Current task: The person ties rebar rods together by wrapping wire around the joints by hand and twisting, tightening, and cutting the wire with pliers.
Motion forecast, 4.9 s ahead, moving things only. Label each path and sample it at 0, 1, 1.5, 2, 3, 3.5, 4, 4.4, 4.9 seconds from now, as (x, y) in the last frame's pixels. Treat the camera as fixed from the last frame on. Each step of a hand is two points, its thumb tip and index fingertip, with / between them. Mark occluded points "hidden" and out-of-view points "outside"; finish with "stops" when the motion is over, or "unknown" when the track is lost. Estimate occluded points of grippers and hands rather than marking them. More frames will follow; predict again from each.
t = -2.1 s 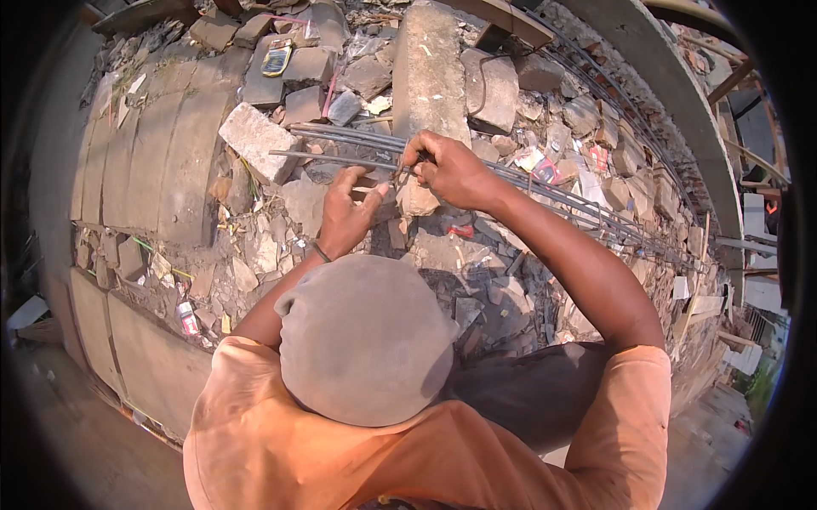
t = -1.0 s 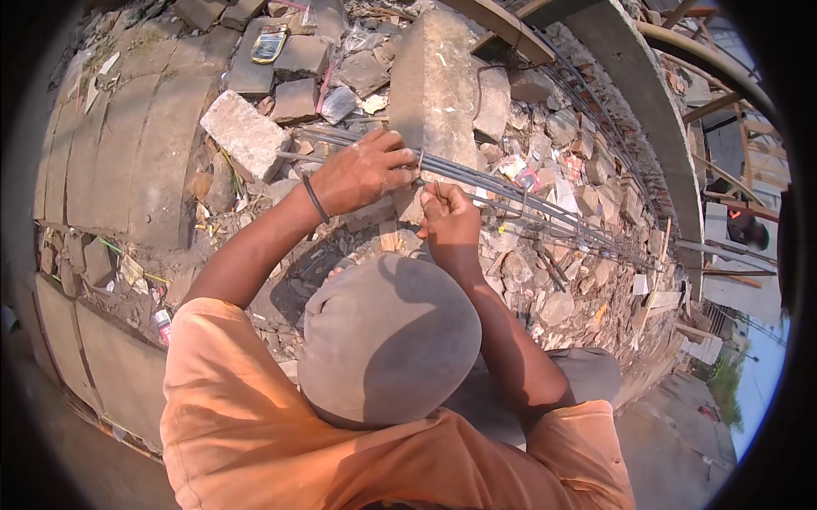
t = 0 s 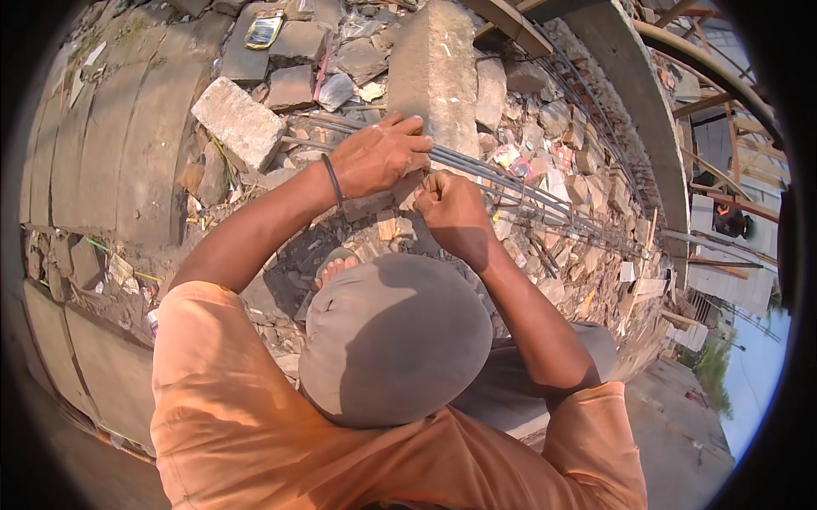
metal pliers with red and black handles: (545, 258) (545, 258) (540, 261) (501, 235) (455, 193) (457, 200) (436, 211) (438, 205) (449, 197)
left hand: (409, 165)/(416, 163) (419, 172)/(444, 168) (417, 176)/(434, 165) (415, 170)/(425, 161) (414, 155)/(415, 152) (414, 155)/(418, 153) (406, 172)/(408, 160) (386, 154)/(394, 158) (403, 150)/(408, 154)
right hand: (422, 189)/(431, 197) (534, 266)/(548, 244) (539, 277)/(543, 266) (527, 265)/(509, 237) (491, 223)/(489, 174) (487, 225)/(492, 192) (447, 235)/(444, 246) (448, 245)/(456, 236) (480, 223)/(494, 215)

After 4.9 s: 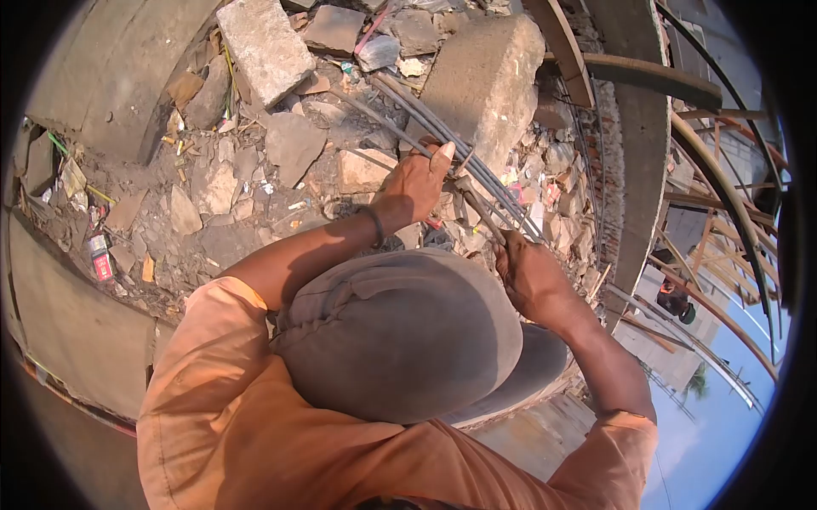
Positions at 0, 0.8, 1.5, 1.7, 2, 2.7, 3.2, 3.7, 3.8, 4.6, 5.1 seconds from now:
metal pliers with red and black handles: (486, 219) (493, 223) (484, 228) (487, 226) (492, 224) (471, 231) (486, 222) (480, 228) (477, 230) (490, 233) (488, 228)
left hand: (446, 149)/(440, 151) (445, 156)/(446, 153) (443, 156)/(445, 156) (446, 159)/(446, 158) (447, 160)/(443, 159) (443, 157)/(440, 156) (436, 172)/(440, 161) (443, 158)/(440, 156) (446, 158)/(439, 162) (445, 162)/(435, 162) (440, 166)/(438, 167)
right hand: (499, 251)/(509, 246) (509, 246)/(524, 230) (490, 248)/(483, 264) (486, 266)/(495, 251) (503, 253)/(516, 242) (479, 252)/(463, 272) (504, 254)/(517, 228) (487, 250)/(491, 243) (486, 252)/(462, 270) (503, 248)/(488, 254) (496, 246)/(490, 267)

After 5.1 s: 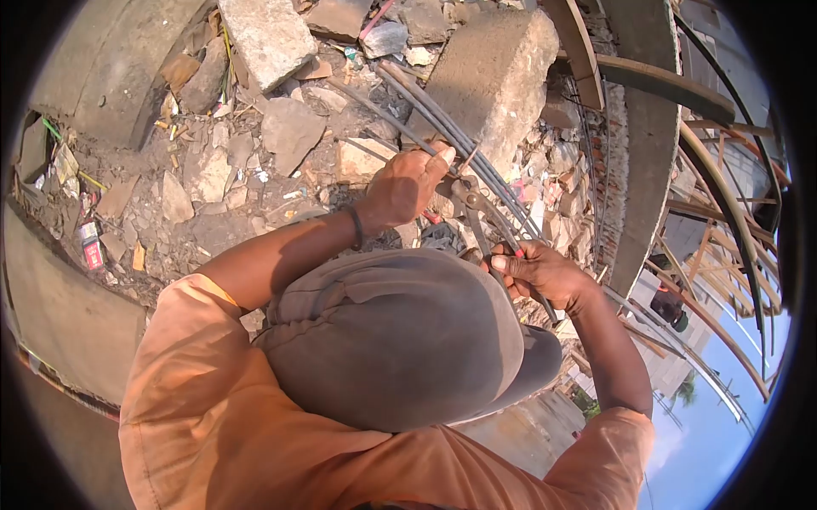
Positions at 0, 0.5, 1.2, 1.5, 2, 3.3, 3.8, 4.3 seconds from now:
metal pliers with red and black handles: (492, 229) (488, 223) (497, 222) (507, 212) (492, 228) (512, 236) (535, 192) (528, 204)
left hand: (445, 161)/(441, 162) (444, 163)/(445, 152) (448, 161)/(446, 159) (450, 157)/(442, 162) (447, 160)/(442, 162) (524, 212)/(543, 231) (532, 158)/(566, 192) (545, 208)/(553, 191)
right hand: (499, 249)/(491, 269) (495, 242)/(496, 259) (519, 263)/(534, 227) (545, 233)/(543, 218) (497, 269)/(497, 279) (523, 271)/(533, 276) (585, 223)/(585, 173) (583, 223)/(583, 213)

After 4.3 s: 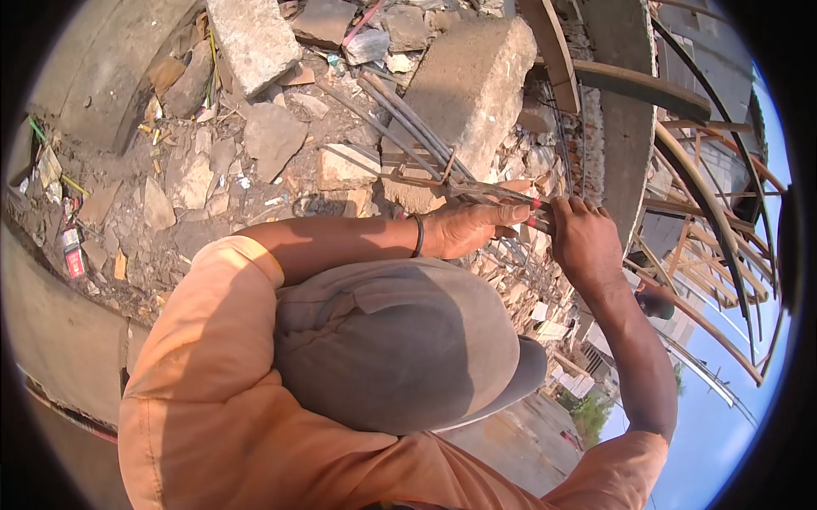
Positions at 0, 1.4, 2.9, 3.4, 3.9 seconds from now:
metal pliers with red and black handles: (508, 204) (511, 209) (530, 299) (589, 394) (588, 488)
left hand: (526, 206)/(532, 192) (508, 162)/(540, 201) (549, 279)/(556, 274) (617, 375)/(612, 366) (644, 452)/(625, 449)
right hand: (563, 221)/(562, 212) (557, 245)/(558, 199) (523, 309)/(514, 313) (584, 412)/(571, 413) (583, 504)/(576, 503)

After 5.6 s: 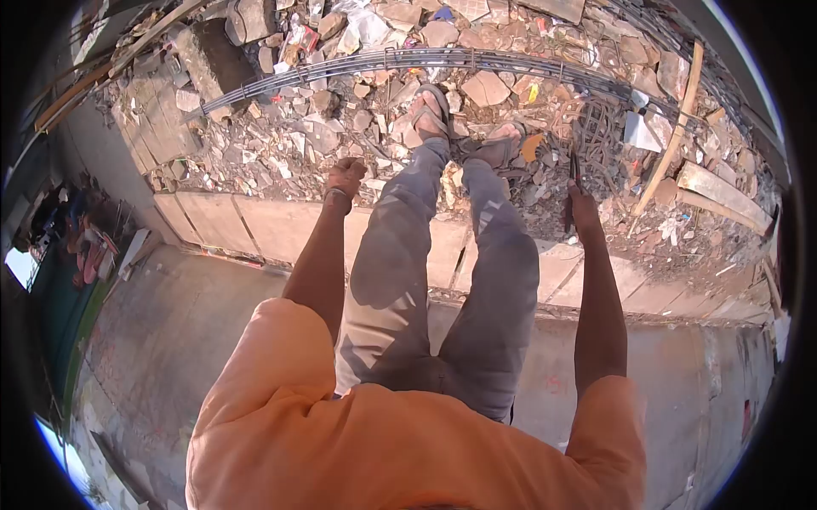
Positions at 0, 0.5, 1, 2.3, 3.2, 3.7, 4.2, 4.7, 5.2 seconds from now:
metal pliers with red and black handles: (573, 181) (565, 138) (540, 123) hidden (550, 128) stops
thin piece of tie wire: hidden (376, 141) (378, 133) (473, 89) (589, 66) (575, 55) (593, 50) stops
left hand: (361, 163)/(363, 165) (390, 150)/(381, 148) (375, 138)/(377, 141) (440, 65)/(443, 70) (558, 65)/(565, 60) (558, 67)/(560, 60) (585, 52)/(579, 46) stops
right hand: (570, 181)/(567, 197) (538, 137)/(553, 136) (507, 140)/(506, 133) (493, 105)/(492, 95) (614, 82)/(612, 79) (592, 59)/(594, 59) (606, 55)/(604, 50) (601, 52)/(598, 47) (606, 49)/(604, 44)

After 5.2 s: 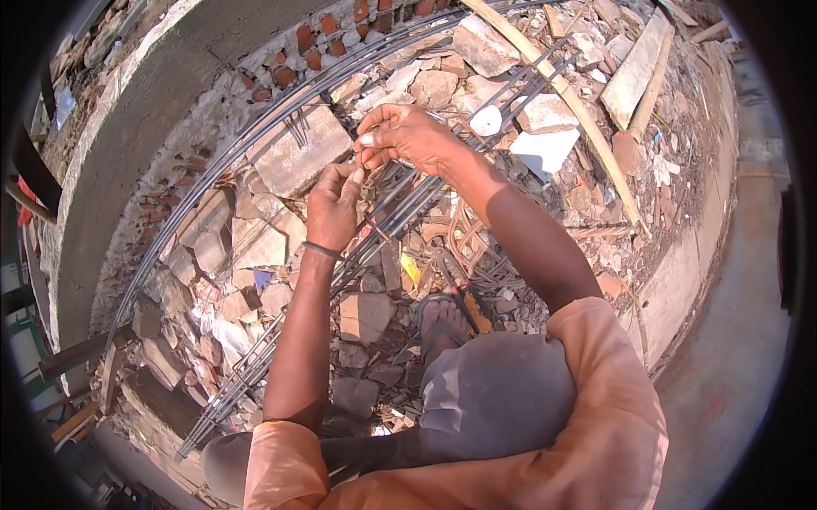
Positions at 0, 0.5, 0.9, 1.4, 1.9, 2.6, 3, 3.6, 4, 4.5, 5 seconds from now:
thin piece of tie wire: (356, 158) (361, 183) (358, 204) (359, 199) (365, 186) (364, 196) (358, 210) stops
left hand: (357, 173)/(360, 174) (354, 229)/(360, 211) (356, 232)/(358, 224) (354, 219)/(356, 208) (376, 219)/(381, 197) (382, 234)/(388, 220) (383, 252)/(390, 232) (341, 204)/(342, 214) (342, 206)/(342, 211) (356, 230)/(350, 221) (362, 237)/(354, 214)
right hand: (368, 135)/(364, 132) (362, 139)/(361, 136) (356, 180)/(357, 176) (362, 186)/(356, 184) (365, 182)/(361, 182) (370, 197)/(368, 194) (359, 208)/(359, 204) stops

